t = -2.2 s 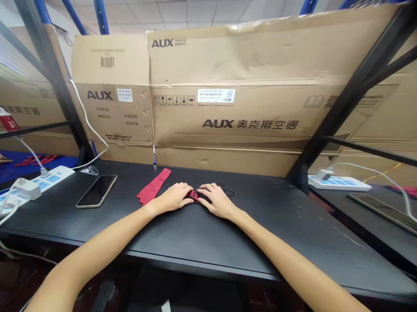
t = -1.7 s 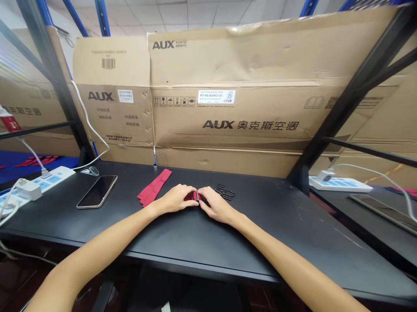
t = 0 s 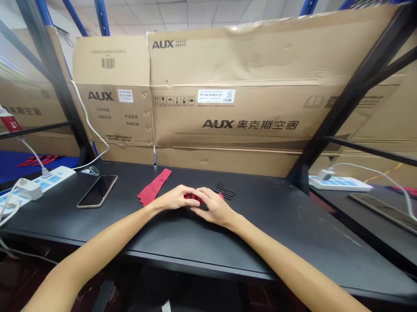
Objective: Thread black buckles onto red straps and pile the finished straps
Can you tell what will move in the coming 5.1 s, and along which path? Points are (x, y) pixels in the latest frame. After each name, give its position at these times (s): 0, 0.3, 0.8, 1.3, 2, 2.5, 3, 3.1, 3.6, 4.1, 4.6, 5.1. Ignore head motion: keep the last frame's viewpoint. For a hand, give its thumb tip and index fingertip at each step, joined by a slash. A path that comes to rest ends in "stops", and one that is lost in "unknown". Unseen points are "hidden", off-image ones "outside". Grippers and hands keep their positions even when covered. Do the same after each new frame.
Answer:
red strap: (194, 197) (196, 196) (196, 198) (182, 202) (155, 193) (154, 185) (157, 175) (159, 174) (149, 182) stops
left hand: (199, 204)/(201, 201) (199, 198)/(199, 202) (197, 197)/(190, 204) (194, 195)/(189, 202) (166, 186)/(157, 178) (158, 182)/(156, 178) (153, 180)/(153, 176) (161, 179)/(158, 174) (188, 200)/(189, 183) (188, 200)/(189, 183) stops
right hand: (196, 207)/(191, 193) (196, 202)/(193, 195) (197, 201)/(196, 194) (197, 202)/(194, 194) (211, 193)/(209, 185) (212, 188)/(211, 188) (211, 191)/(210, 189) (212, 189)/(211, 188) (193, 214)/(190, 193) unknown

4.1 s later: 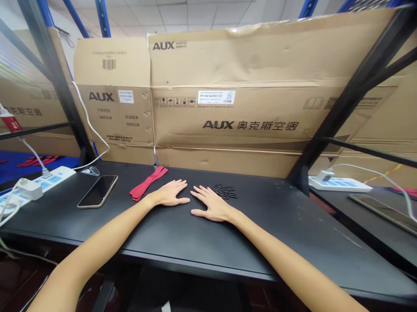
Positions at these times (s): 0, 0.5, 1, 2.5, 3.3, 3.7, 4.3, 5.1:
red strap: (149, 182) (149, 182) (149, 182) (149, 182) (156, 175) (166, 183) (180, 191) (185, 199)
left hand: (188, 201)/(189, 183) (188, 203)/(190, 185) (188, 204)/(191, 185) (187, 202)/(189, 186) (151, 180)/(151, 178) (172, 175)/(169, 169) (178, 190)/(185, 191) (187, 198)/(192, 197)

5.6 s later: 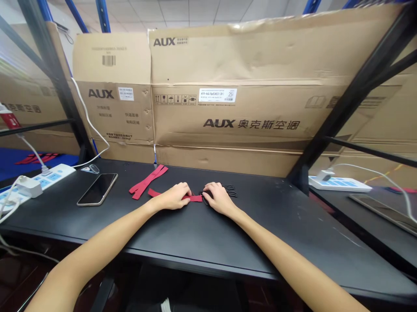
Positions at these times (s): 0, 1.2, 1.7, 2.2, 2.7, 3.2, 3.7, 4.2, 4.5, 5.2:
red strap: (186, 198) (182, 196) (182, 196) (179, 197) (187, 188) (177, 201) (177, 205) (174, 204) (175, 204) (183, 211)
black ring buckle: (204, 194) (203, 188) (199, 189) (197, 192) (187, 192) (176, 212) (172, 215) (165, 210) (166, 211) (176, 218)
black slider buckle: hidden hidden hidden hidden hidden hidden (203, 198) (205, 188) (202, 190) (201, 194)
left hand: (188, 198)/(192, 197) (193, 193)/(191, 197) (194, 193)/(195, 198) (194, 193)/(193, 200) (179, 181)/(182, 181) (186, 181)/(185, 184) (191, 187)/(190, 180) (195, 192)/(195, 196) (196, 195)/(198, 198) (200, 197)/(203, 190)
right hand: (204, 193)/(203, 192) (201, 191)/(203, 190) (203, 190)/(197, 188) (201, 191)/(198, 190) (199, 200)/(196, 201) (204, 201)/(201, 198) (201, 199)/(203, 198) (208, 187)/(203, 186) (206, 190)/(200, 187) (200, 196)/(198, 195)

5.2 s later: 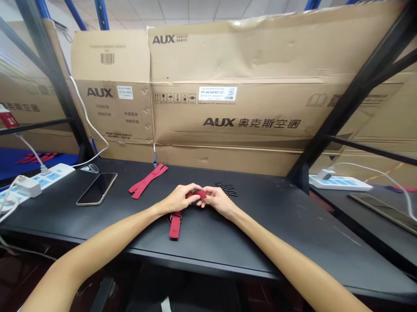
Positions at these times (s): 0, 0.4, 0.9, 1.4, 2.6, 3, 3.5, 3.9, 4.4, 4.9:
red strap: (182, 211) (196, 194) (194, 194) (200, 190) (195, 192) (192, 187) (194, 192) (196, 189) (199, 192) (199, 195)
left hand: (200, 196)/(203, 190) (197, 191)/(198, 190) (196, 196)/(198, 191) (199, 198)/(196, 189) (189, 186)/(189, 182) (189, 180)/(189, 192) (194, 188)/(189, 195) (195, 187)/(194, 192) (200, 197)/(198, 188) (197, 195)/(198, 193)
right hand: (200, 195)/(198, 194) (198, 194)/(197, 196) (200, 193)/(196, 194) (209, 188)/(209, 184) (201, 196)/(201, 192) (202, 191)/(200, 185) (199, 196)/(196, 187) (200, 193)/(197, 187) (198, 195)/(196, 190) (196, 199)/(194, 194)

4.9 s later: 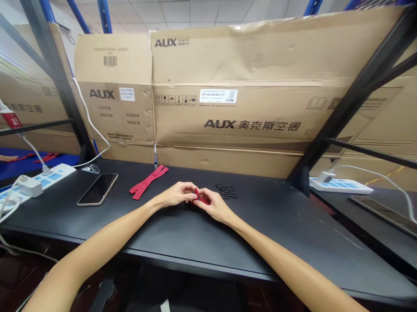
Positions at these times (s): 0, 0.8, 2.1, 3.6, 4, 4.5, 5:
red strap: (199, 196) (201, 196) (200, 193) (193, 192) (191, 168) stops
black ring buckle: hidden hidden hidden (193, 204) (199, 171) stops
black slider buckle: (197, 194) (198, 196) (198, 193) (194, 192) (195, 168) stops
left hand: (198, 196)/(199, 194) (194, 194)/(191, 199) (198, 193)/(196, 195) (195, 191)/(193, 194) (189, 197)/(189, 183) stops
right hand: (196, 200)/(194, 195) (197, 201)/(196, 193) (201, 192)/(202, 192) (206, 187)/(205, 186) (197, 205)/(196, 190) unknown

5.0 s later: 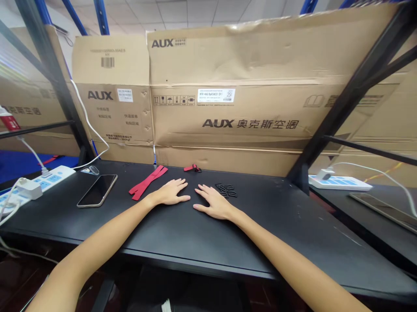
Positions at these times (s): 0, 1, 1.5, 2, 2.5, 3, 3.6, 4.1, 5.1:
red strap: (148, 183) (148, 183) (160, 177) (173, 184) (166, 194) (173, 199) (172, 202) (172, 202) (181, 194)
black ring buckle: hidden hidden hidden hidden (202, 195) (201, 194) (196, 197) (196, 194) (179, 210)
left hand: (189, 198)/(189, 183) (184, 189)/(174, 180) (180, 190)/(175, 179) (183, 194)/(188, 193) (187, 197)/(189, 195) (192, 195)/(188, 200) (194, 200)/(193, 204) (194, 197)/(193, 202) (185, 180)/(186, 184)

